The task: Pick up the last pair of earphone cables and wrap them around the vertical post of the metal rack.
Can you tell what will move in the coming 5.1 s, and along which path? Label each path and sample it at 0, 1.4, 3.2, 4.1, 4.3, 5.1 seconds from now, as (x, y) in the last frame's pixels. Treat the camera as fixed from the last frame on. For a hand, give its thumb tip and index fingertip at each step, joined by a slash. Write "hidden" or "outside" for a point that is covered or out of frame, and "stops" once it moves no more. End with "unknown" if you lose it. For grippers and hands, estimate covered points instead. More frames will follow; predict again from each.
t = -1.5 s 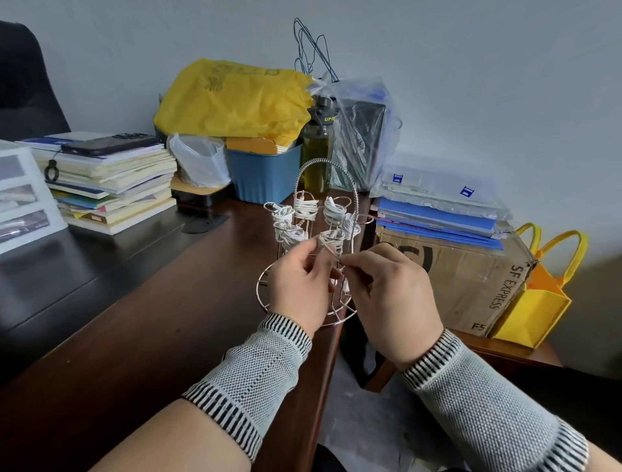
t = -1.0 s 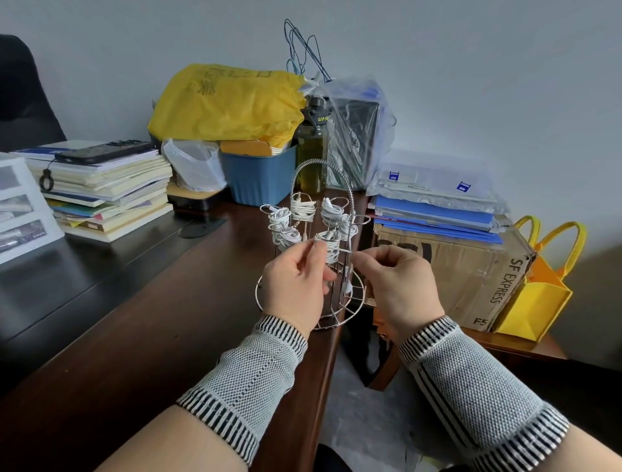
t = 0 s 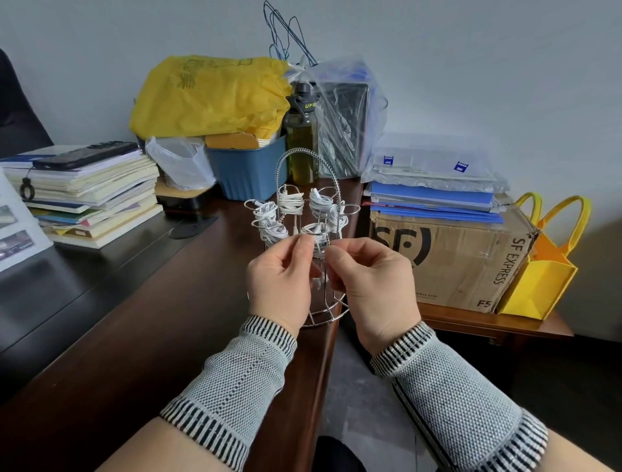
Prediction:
white earphone cable: (316, 238) (313, 243) (304, 243) (300, 244) (301, 243) (308, 244)
left hand: (307, 233)/(321, 243) (306, 237)/(316, 248) (299, 237)/(306, 243) (297, 240)/(301, 252) (298, 238)/(302, 247) (301, 236)/(307, 239)
right hand: (326, 249)/(326, 253) (306, 203)/(307, 212) (292, 210)/(289, 212) (337, 223)/(330, 224) (317, 233)/(321, 239) (319, 235)/(327, 236)

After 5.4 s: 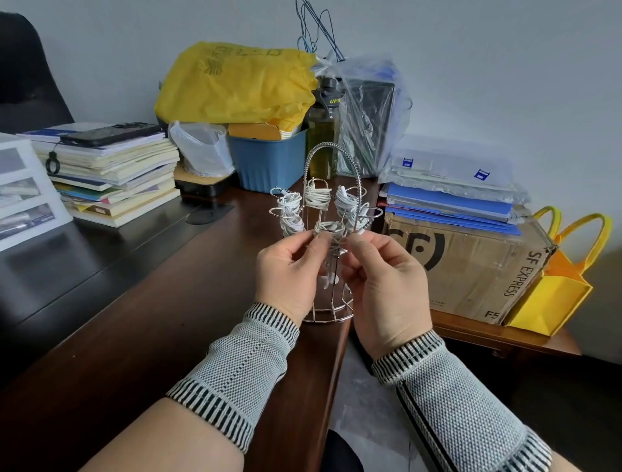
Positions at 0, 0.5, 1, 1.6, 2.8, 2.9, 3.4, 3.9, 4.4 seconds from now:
right hand: (346, 237)/(350, 240) (349, 239)/(353, 241) (333, 257)/(333, 264) (341, 243)/(345, 251) (341, 230)/(344, 239) (342, 232)/(343, 236) (342, 230)/(343, 245) (339, 232)/(340, 241) (327, 202)/(335, 206)

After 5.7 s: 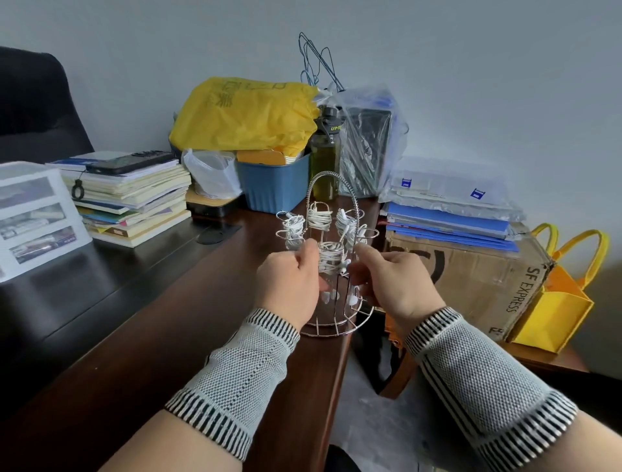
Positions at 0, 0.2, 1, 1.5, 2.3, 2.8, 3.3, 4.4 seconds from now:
white earphone cable: (330, 257) (333, 258) (334, 260) (335, 257) (329, 222) stops
round metal wire rack: (328, 263) (328, 263) (328, 263) (328, 263) (318, 248) (321, 224) (316, 212) (315, 207)
left hand: (305, 233)/(324, 278) (319, 220)/(318, 267) (324, 238)/(324, 262) (320, 235)/(322, 258) (295, 301)/(295, 294) (302, 277)/(315, 261) (305, 262)/(314, 253) (313, 262)/(311, 242)
right hand: (356, 241)/(348, 275) (348, 232)/(342, 279) (337, 236)/(337, 269) (343, 236)/(340, 267) (356, 294)/(344, 270) (319, 283)/(334, 268) (317, 265)/(338, 254) (319, 258)/(341, 239)

